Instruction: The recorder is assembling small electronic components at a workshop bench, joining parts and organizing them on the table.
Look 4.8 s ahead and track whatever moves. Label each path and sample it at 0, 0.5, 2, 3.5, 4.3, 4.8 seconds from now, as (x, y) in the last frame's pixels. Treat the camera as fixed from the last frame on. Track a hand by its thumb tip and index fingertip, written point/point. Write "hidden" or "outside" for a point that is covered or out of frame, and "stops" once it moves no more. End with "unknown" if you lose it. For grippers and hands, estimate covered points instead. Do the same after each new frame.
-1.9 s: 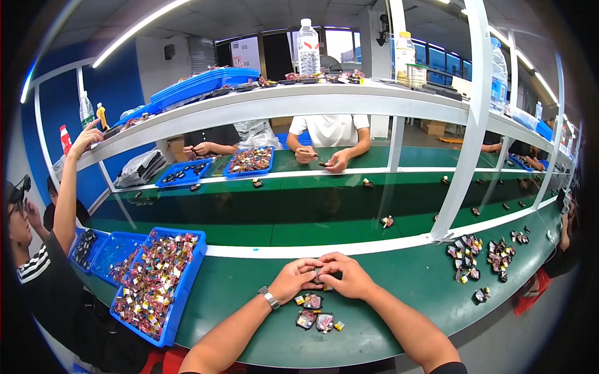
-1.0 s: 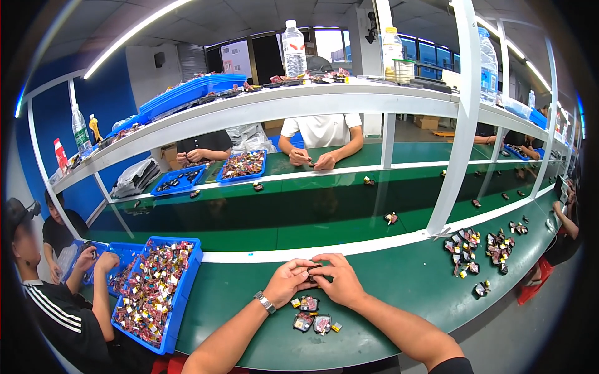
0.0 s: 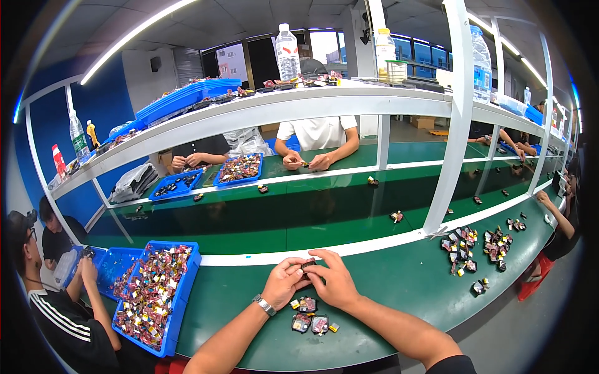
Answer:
black electronic module with red circuit board: (309, 268) (303, 271) (400, 221) stops
black electronic module with red circuit board: (397, 217) (397, 217) hidden (309, 277) stops
left hand: (302, 270)/(303, 261) (305, 271)/(307, 263) (307, 275)/(313, 269) (308, 280)/(313, 259) (310, 283)/(314, 267) (308, 278)/(313, 266)
right hand: (312, 276)/(308, 269) (313, 276)/(311, 270) (406, 212)/(415, 200) (318, 279)/(317, 271) (317, 281)/(316, 277) (315, 281)/(314, 278)

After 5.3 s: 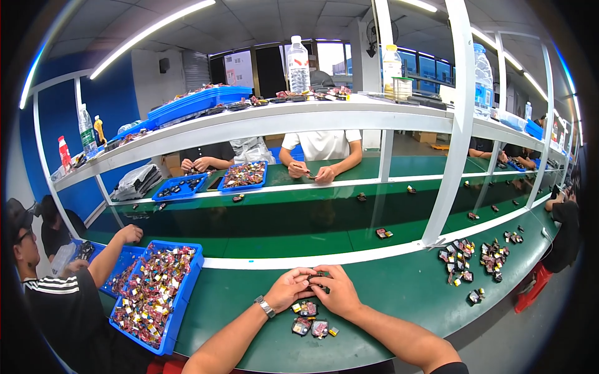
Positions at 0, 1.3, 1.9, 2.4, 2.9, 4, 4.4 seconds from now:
black electronic module with red circuit board: (314, 280) (314, 275) (312, 280) (311, 279) (309, 276) (395, 227) (395, 227)
left hand: (308, 281)/(313, 273) (308, 280)/(311, 270) (309, 279)/(314, 270) (310, 279)/(313, 270) (306, 276)/(308, 268) (299, 272)/(304, 271) (305, 279)/(310, 276)
right hand: (316, 287)/(314, 281) (315, 284)/(312, 277) (317, 281)/(316, 277) (318, 282)/(315, 277) (312, 285)/(311, 273) (318, 281)/(325, 281) (314, 315)/(317, 304)

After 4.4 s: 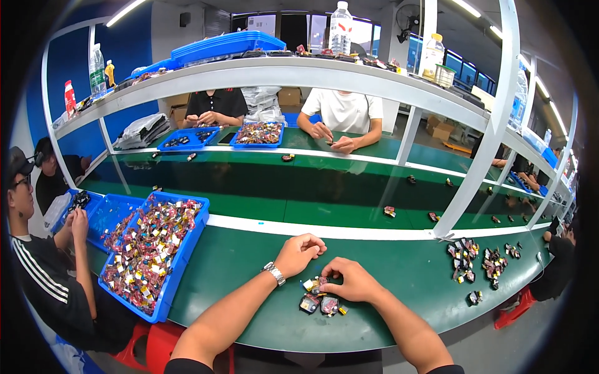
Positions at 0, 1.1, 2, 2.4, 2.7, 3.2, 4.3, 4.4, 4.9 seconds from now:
black electronic module with red circuit board: (318, 285) (333, 260) (332, 254) (332, 258) (332, 257) (334, 254) stops
left hand: (316, 247)/(322, 245) (327, 259)/(336, 247) (325, 260)/(329, 247) (325, 260)/(332, 249) (324, 259)/(329, 250) (320, 256)/(326, 248) (323, 252)/(325, 244) (321, 251)/(325, 243) unknown
right hand: (322, 287)/(326, 276) (337, 255)/(339, 250) (333, 262)/(334, 258) (333, 265)/(332, 260) (333, 266)/(332, 261) (330, 262)/(329, 255) (332, 259)/(330, 252) stops

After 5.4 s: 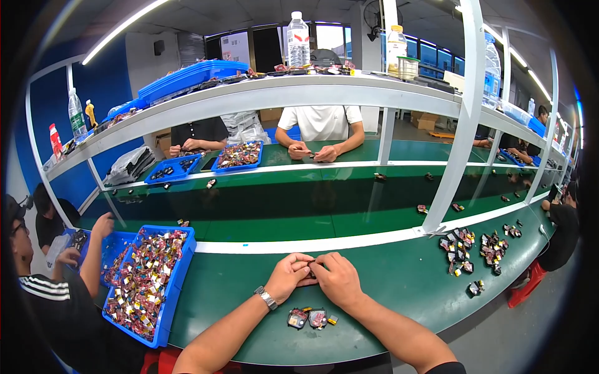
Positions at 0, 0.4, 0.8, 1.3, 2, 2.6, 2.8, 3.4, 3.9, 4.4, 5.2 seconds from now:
black electronic module with red circuit board: (312, 269) (315, 270) (309, 259) (355, 211) (370, 214) stops
black electronic module with yellow battery: (317, 319) (317, 319) (317, 319) (317, 319) (321, 322) (321, 266) (316, 269) (313, 273) stops
left hand: (308, 268)/(311, 260) (308, 269)/(311, 259) (305, 265)/(305, 251) (294, 257)/(299, 254) (300, 262)/(304, 260) (309, 265)/(316, 257) (309, 265)/(316, 255) (309, 271)/(315, 260) stops
right hand: (317, 270)/(315, 267) (318, 265)/(317, 256) (321, 256)/(319, 251) (366, 207)/(371, 201) (320, 318)/(320, 311) (329, 261)/(331, 255) (324, 265)/(327, 258) (320, 279)/(315, 271) (317, 279)/(316, 274) (317, 274)/(316, 271) (314, 276)/(312, 271)

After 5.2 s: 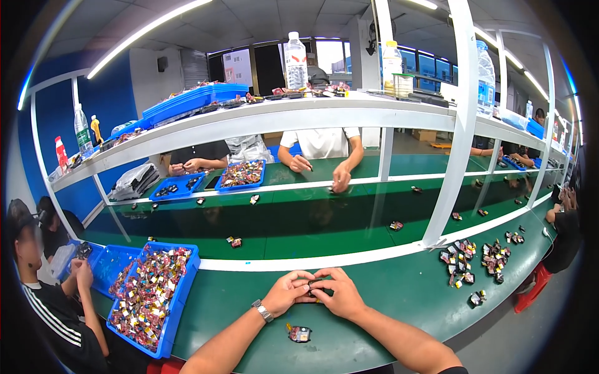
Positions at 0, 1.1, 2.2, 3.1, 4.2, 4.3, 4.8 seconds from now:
black electronic module with yellow battery: (313, 288) (315, 282) (323, 281) (327, 281) (328, 284) (327, 285) (323, 288)
right hand: (316, 292)/(313, 287) (318, 288)/(312, 281) (303, 348)/(272, 359) outside (314, 328)/(315, 339) (313, 328)/(315, 338) (347, 275)/(350, 281)

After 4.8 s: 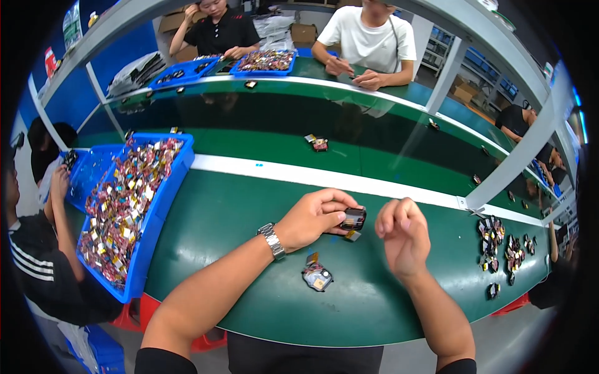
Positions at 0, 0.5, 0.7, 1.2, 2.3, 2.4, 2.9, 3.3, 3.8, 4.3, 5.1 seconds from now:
black electronic module with yellow battery: (352, 220) (353, 218) (354, 218) (355, 218) (358, 220) (358, 218) (354, 216) (354, 217) (349, 215) (393, 196) (439, 174)
black electronic module with red circuit board: (319, 144) (319, 144) (319, 144) (319, 144) (319, 144) (319, 144) (319, 144) (319, 144) (319, 144) (319, 144) (316, 200)
left hand: (344, 215)/(354, 205) (338, 214)/(346, 204) (338, 215)/(345, 204) (338, 216)/(346, 204) (332, 216)/(339, 203) (331, 214)/(340, 201) (333, 211)/(340, 201) (335, 211)/(341, 202) (331, 207)/(337, 195) (336, 204)/(341, 194) (319, 184)/(332, 191)
right hand: (405, 218)/(401, 226) (402, 225)/(397, 234) (393, 229)/(394, 235) (378, 246)/(390, 238) (349, 228)/(351, 219) (351, 225)/(353, 217) (347, 220)/(350, 214) (350, 221)/(350, 212) (340, 220)/(345, 209) (395, 162)/(406, 157) (338, 221)/(342, 184)

